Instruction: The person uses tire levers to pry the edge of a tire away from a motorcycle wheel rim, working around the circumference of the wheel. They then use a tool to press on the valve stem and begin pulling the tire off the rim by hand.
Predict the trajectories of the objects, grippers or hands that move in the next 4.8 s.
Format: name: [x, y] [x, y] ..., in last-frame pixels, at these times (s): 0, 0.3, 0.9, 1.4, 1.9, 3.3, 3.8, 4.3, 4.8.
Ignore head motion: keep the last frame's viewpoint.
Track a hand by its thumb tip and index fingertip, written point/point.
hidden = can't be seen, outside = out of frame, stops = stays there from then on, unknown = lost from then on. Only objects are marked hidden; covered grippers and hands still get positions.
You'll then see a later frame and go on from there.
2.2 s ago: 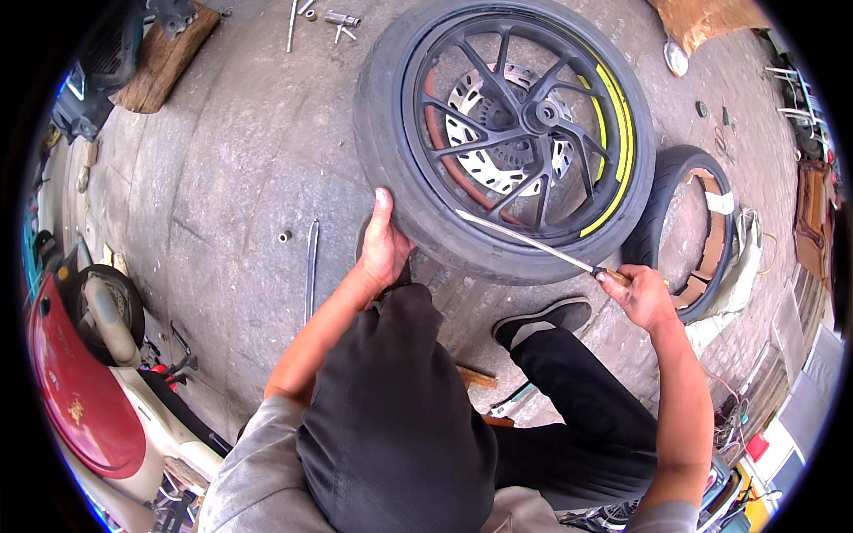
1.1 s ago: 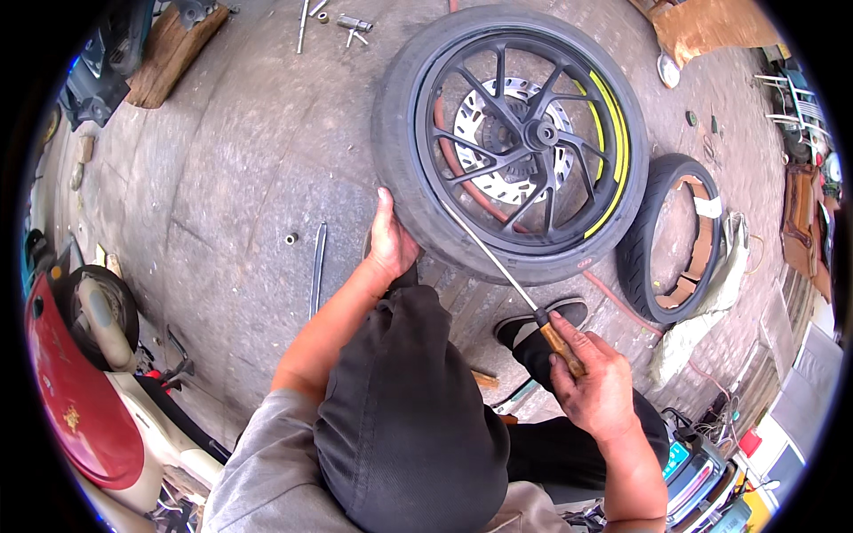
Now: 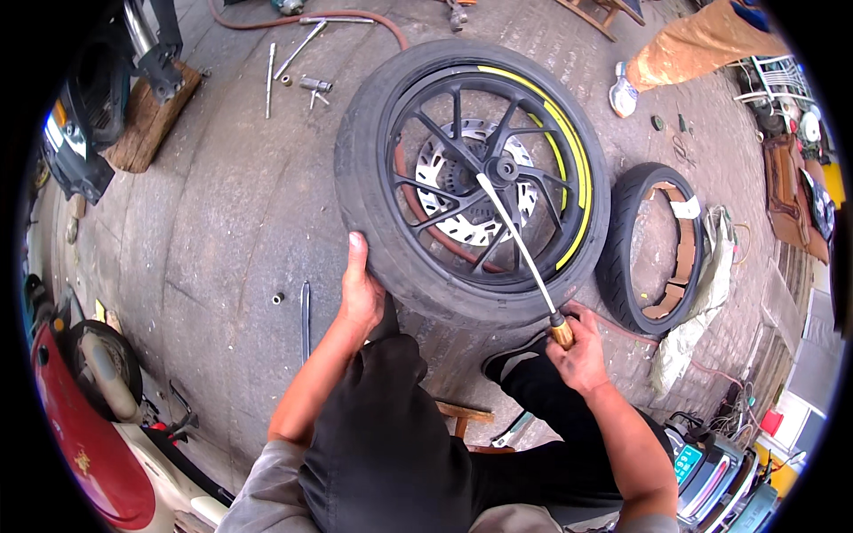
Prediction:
worn black motorcycle tire: [472, 184] [507, 188] [705, 395] [672, 386] [671, 393] [567, 422] [560, 429] [586, 424] [643, 383]
black wheel rim with yellow stripes: [488, 176] [548, 168] [777, 349] [725, 342] [719, 351] [629, 344] [626, 334] [655, 362] [702, 318]
long screwdriver with amber handle: [530, 264] [505, 268] [749, 356] [723, 387] [705, 401] [777, 312] [701, 279] [738, 311] [783, 409]
left hand: [350, 232]/[380, 220] [364, 161]/[388, 154] [743, 262]/[666, 171] [660, 287]/[634, 234] [682, 285]/[667, 249] [611, 364]/[577, 315] [618, 367]/[586, 316] [647, 336]/[615, 282] [700, 262]/[653, 224]
right hand: [555, 340]/[562, 327] [559, 337]/[578, 325] [665, 395]/[660, 382] [646, 407]/[643, 411] [643, 423]/[631, 414] unknown

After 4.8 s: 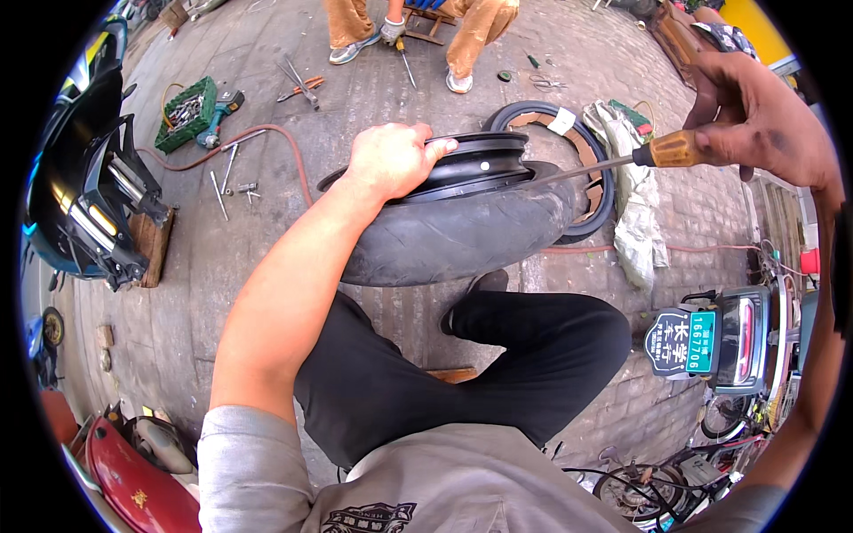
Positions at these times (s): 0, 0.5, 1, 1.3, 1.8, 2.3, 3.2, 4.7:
worn black motorcycle tire: [450, 233] [444, 183] [421, 147] [419, 139] [399, 136] [397, 133] [390, 133] [390, 133]
black wheel rim with yellow stripes: [446, 167] [442, 112] [431, 77] [433, 68] [411, 66] [402, 67] [372, 75] [372, 75]
long screwdriver with amber handle: [620, 161] [556, 189] [516, 154] [505, 153] [508, 99] [488, 113] [461, 134] [423, 151]
flat steel tire lever: hidden hidden [281, 276] [281, 276] [281, 276] [281, 276] [281, 276] [296, 62]
left hand: [458, 141]/[425, 147] [420, 84]/[395, 95] [400, 56]/[384, 64] [418, 78]/[402, 46] [406, 79]/[389, 48] [396, 68]/[381, 47] [340, 372]/[326, 379] [298, 70]/[285, 70]
right hand: [706, 123]/[707, 96] [629, 276]/[601, 204] [564, 234]/[546, 167] [547, 238]/[535, 176] [597, 156]/[552, 106] [540, 168]/[516, 116] [497, 206]/[486, 186] [440, 226]/[436, 205]

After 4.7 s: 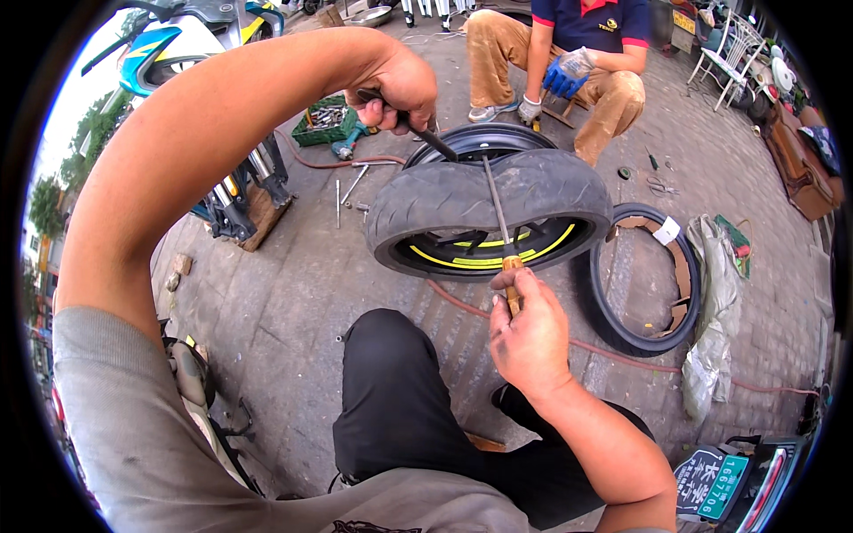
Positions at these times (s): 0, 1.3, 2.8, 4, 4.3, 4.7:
worn black motorcycle tire: [488, 207] [490, 207] [489, 207] [492, 232] [482, 244] [496, 244]
black wheel rim with yellow stripes: [485, 147] [470, 146] [476, 151] [482, 169] [476, 182] [490, 181]
long screwdriver with amber handle: [504, 233] [496, 223] [559, 192] [576, 263] [592, 240] [636, 154]
flat steel tire lever: [416, 128] [437, 181] [409, 188] [454, 208] [446, 229] [454, 230]
left hand: [417, 131]/[406, 128] [430, 226]/[428, 208] [390, 220]/[403, 190] [442, 251]/[442, 223] [448, 293]/[435, 249] [454, 294]/[447, 246]
right hand: [500, 301]/[501, 282] [499, 285]/[503, 262] [620, 243]/[598, 202] [612, 342]/[603, 284] [656, 279]/[641, 244] [713, 134]/[693, 117]

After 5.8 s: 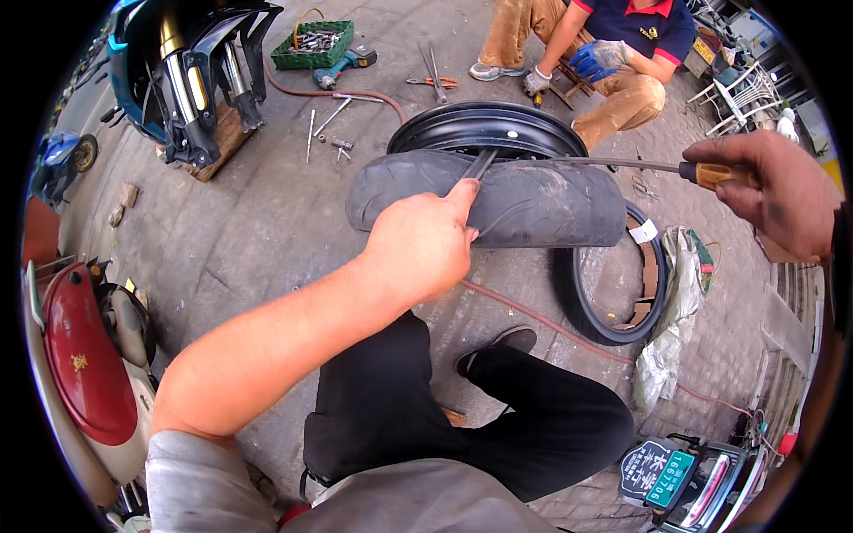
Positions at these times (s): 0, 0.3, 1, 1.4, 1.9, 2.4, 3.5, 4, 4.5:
worn black motorcycle tire: [488, 200] [496, 191] [490, 175] [486, 176] [494, 176] [481, 188] [469, 182] stops
black wheel rim with yellow stripes: [488, 133] [492, 124] [491, 109] [505, 111] [500, 108] [483, 114] [469, 108] [470, 111] [476, 112]
long screwdriver with amber handle: [653, 165] [617, 218] [522, 213] [515, 213] [514, 209] [511, 216] [522, 209] [522, 221] [528, 230]
flat steel tire lever: [477, 168] [472, 151] [455, 125] [435, 107] [415, 128] [418, 140] [414, 145] [357, 114] [383, 136]
left hand: [464, 228]/[463, 184] [458, 211]/[455, 172] [433, 162]/[439, 131] [412, 104]/[422, 99] [401, 146]/[398, 132] [404, 161]/[402, 145] [407, 184]/[406, 164] [344, 110]/[350, 115] [367, 143]/[372, 140]
right hand: [726, 181]/[703, 153] [662, 305]/[650, 239] [511, 284]/[533, 240] [499, 286]/[524, 245] [503, 286]/[530, 241] [500, 287]/[525, 247] [513, 283]/[533, 245] [508, 294]/[531, 254] [515, 311]/[537, 269]

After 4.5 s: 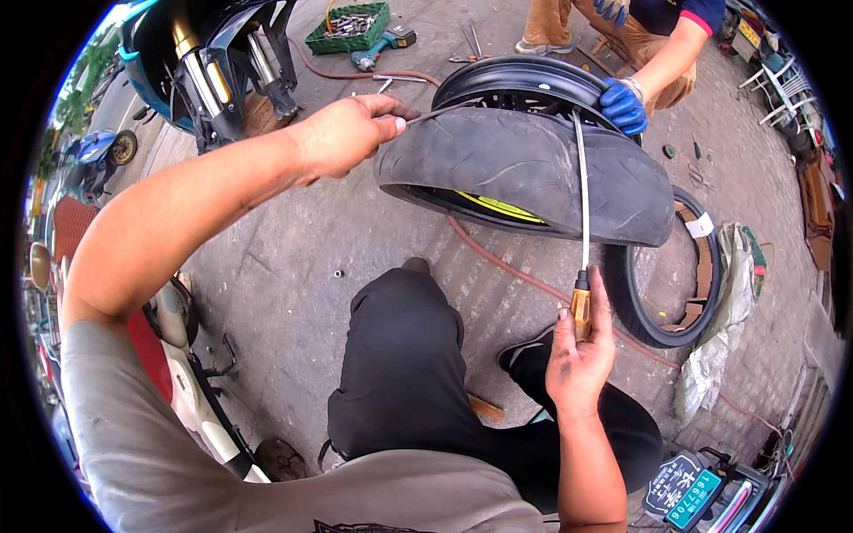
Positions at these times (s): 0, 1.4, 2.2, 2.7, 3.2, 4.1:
worn black motorcycle tire: [525, 173] [520, 190] [519, 222] [525, 215] [520, 195] [525, 169]
black wheel rim with yellow stripes: [526, 91] [520, 101] [525, 127] [524, 121] [508, 101] [517, 115]
long screwdriver with amber handle: [585, 227] [588, 243] [586, 277] [588, 264] [596, 239] [609, 244]
flat steel tire lever: [424, 117] [402, 142] [403, 167] [402, 171] [397, 153] [340, 261]
left hand: [406, 125]/[413, 122] [378, 160]/[378, 155] [374, 188]/[379, 177] [381, 194]/[384, 188] [381, 186]/[385, 172] [333, 290]/[333, 279]
right hand: [564, 316]/[592, 272] [562, 332]/[591, 291] [556, 350]/[587, 317] [563, 349]/[592, 314] [570, 335]/[598, 294] [577, 338]/[611, 299]

